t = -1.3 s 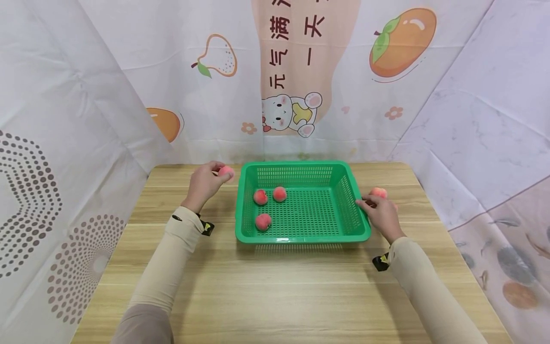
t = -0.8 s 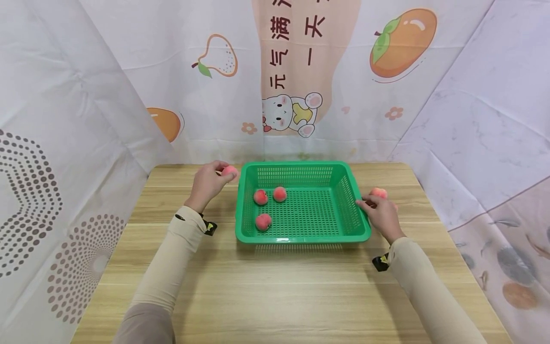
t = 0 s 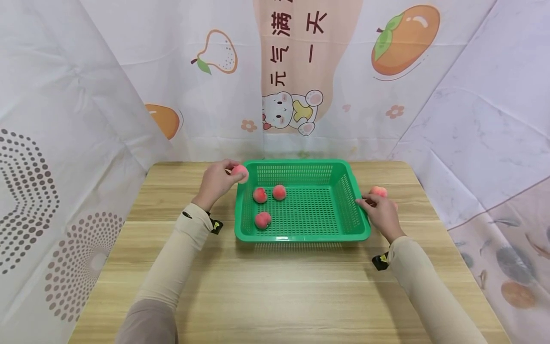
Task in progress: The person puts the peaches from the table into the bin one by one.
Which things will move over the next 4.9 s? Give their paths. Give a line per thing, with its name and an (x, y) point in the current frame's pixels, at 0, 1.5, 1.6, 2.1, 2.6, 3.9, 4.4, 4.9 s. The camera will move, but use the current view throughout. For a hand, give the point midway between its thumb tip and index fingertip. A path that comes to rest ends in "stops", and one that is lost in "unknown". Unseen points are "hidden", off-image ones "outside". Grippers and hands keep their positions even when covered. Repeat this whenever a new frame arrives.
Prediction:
pink peach: (241, 174) (259, 176) (259, 176) (265, 178) (270, 184) (277, 207) (276, 212) (274, 215)
left hand: (246, 169) (265, 172) (266, 172) (272, 174) (279, 180) (285, 206) (280, 210) (278, 212)

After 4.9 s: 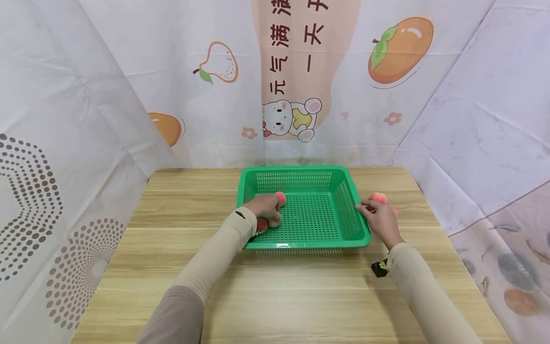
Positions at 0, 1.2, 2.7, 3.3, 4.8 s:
left hand: (278, 217) (281, 217) (285, 193) (282, 186) (260, 179)

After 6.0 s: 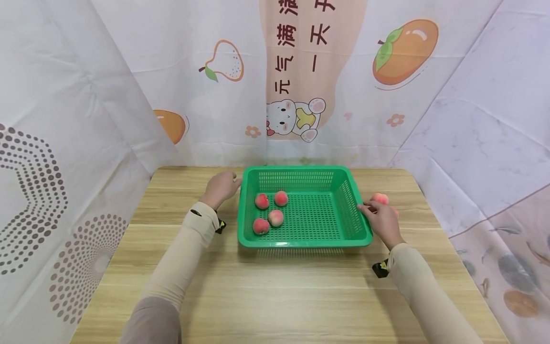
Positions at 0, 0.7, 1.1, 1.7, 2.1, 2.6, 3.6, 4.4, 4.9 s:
left hand: (242, 179) (242, 186) (246, 189) stops
right hand: (368, 205) (368, 205) (368, 205) (368, 205) (368, 205) (367, 205) (368, 202) (388, 215) (392, 226)

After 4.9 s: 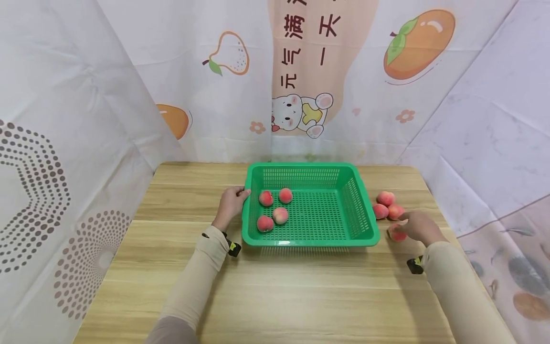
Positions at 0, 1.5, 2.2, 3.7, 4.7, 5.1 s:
pink peach: (397, 233) (395, 234) (396, 233) (394, 228) (395, 218) (396, 214)
right hand: (399, 226) (402, 234) (401, 234) (399, 223) (401, 216) (403, 212)

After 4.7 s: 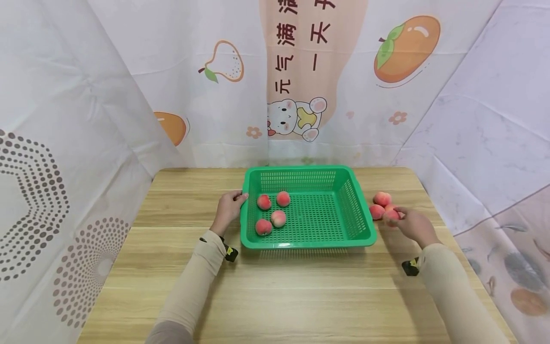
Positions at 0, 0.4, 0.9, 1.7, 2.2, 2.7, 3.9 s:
pink peach: (391, 218) (392, 213) (392, 210) (393, 204) (393, 199) (392, 195) (386, 187)
right hand: (398, 215) (399, 212) (399, 208) (400, 201) (400, 195) (399, 191) (393, 185)

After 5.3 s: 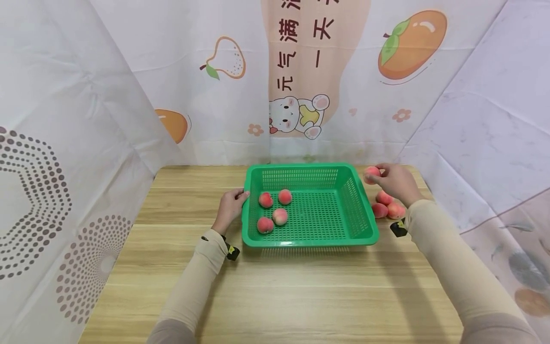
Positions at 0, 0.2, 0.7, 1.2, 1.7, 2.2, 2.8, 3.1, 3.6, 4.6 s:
pink peach: (372, 175) (370, 174) (361, 173) (355, 173) (349, 175) (341, 175) (330, 181) (328, 183) (324, 182) (314, 188)
right hand: (376, 172) (374, 172) (366, 171) (359, 172) (353, 174) (346, 175) (336, 179) (333, 180) (328, 185) (319, 190)

